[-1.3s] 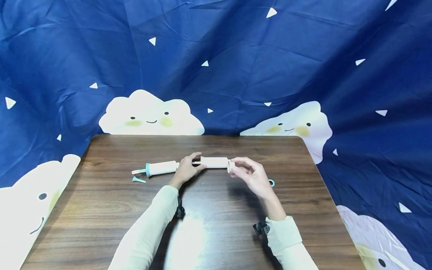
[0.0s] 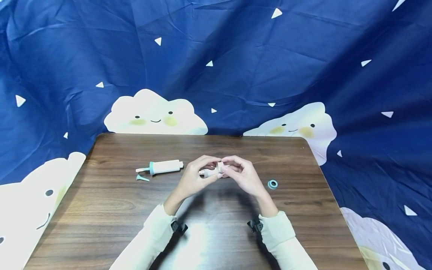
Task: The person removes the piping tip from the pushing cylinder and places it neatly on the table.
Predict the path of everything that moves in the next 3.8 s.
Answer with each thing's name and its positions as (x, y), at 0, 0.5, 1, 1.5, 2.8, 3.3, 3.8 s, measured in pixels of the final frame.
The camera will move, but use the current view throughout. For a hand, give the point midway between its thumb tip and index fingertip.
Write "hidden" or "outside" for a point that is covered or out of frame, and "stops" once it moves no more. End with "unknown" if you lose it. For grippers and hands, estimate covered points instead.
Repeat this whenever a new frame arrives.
pale pink piping tip: hidden (224, 165) (222, 166) (222, 168) (209, 171) stops
left hand: (227, 168) (219, 164) (217, 168) (218, 171) stops

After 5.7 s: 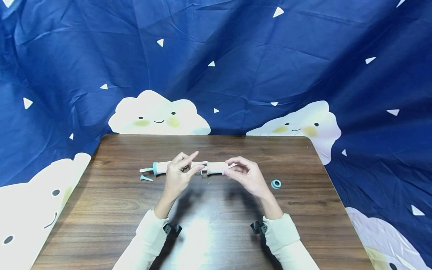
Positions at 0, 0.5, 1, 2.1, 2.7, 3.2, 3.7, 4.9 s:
pale pink screw ring: (225, 168) (231, 169) (237, 170) (244, 176) stops
pale pink piping tip: (200, 163) (190, 163) (181, 165) (178, 174) (180, 175) (180, 179) stops
left hand: (206, 159) (193, 162) (184, 164) (180, 171) (182, 173) stops
right hand: (230, 168) (235, 168) (243, 169) (248, 174) (249, 177) (249, 178) (250, 178) (254, 173)

